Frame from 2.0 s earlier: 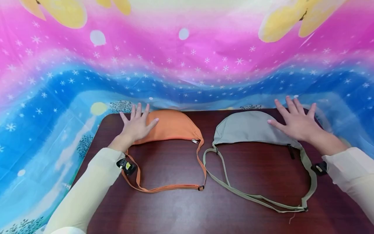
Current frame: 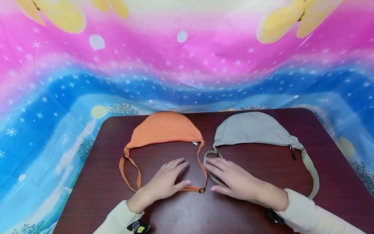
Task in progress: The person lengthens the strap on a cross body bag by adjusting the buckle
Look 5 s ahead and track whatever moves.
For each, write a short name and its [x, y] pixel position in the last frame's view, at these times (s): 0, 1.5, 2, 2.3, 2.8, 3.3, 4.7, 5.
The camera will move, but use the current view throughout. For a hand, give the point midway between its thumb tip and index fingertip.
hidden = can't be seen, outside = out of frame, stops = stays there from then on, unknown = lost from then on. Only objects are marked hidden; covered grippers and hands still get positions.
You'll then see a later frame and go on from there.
left hand: [190, 173] [190, 183] [192, 181] [191, 177] [192, 165] [188, 157] stops
right hand: [209, 178] [205, 186] [204, 176] [204, 170] [200, 162] [197, 153] [194, 150] [194, 150]

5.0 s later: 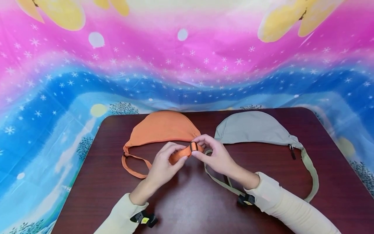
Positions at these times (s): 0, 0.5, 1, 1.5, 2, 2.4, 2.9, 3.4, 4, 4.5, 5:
left hand: [188, 154] [187, 151] [189, 151] [190, 152] [181, 157] [180, 159] [183, 157] [186, 154] [186, 154] [190, 155] [189, 151]

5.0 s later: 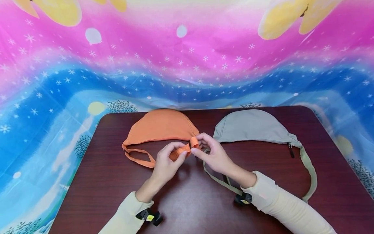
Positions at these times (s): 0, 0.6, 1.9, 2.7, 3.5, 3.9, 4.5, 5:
left hand: [188, 150] [190, 148] [181, 154] [186, 150] [188, 151] [180, 153] stops

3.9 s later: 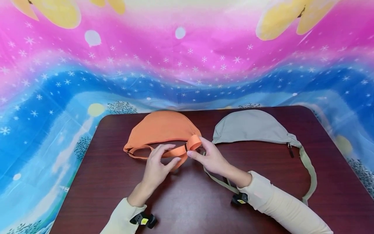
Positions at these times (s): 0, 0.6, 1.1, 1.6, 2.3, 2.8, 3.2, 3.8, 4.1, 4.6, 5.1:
left hand: [180, 153] [178, 153] [180, 152] [180, 150] [182, 149] [182, 150] [182, 150] [181, 150] [180, 150] [173, 154] [167, 156]

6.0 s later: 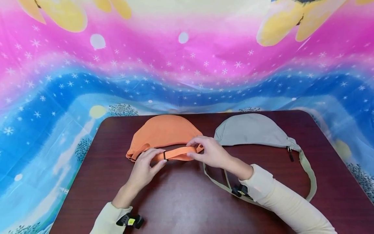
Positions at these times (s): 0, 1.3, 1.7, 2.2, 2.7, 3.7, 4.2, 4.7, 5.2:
left hand: [167, 157] [169, 158] [170, 159] [169, 160] [167, 161] [160, 160] [154, 159] [149, 158] [145, 158]
right hand: [189, 152] [180, 149] [181, 156] [182, 159] [183, 157] [200, 150] [209, 146] [216, 142] [218, 140]

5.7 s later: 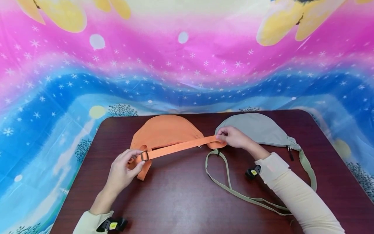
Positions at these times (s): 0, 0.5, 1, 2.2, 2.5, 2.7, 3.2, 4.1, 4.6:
left hand: [144, 159] [142, 158] [142, 157] [154, 158] [155, 156] [155, 155] [155, 154] [147, 157] [144, 155]
right hand: [219, 139] [217, 138] [196, 161] [174, 155] [168, 147] [162, 149] [157, 153] stops

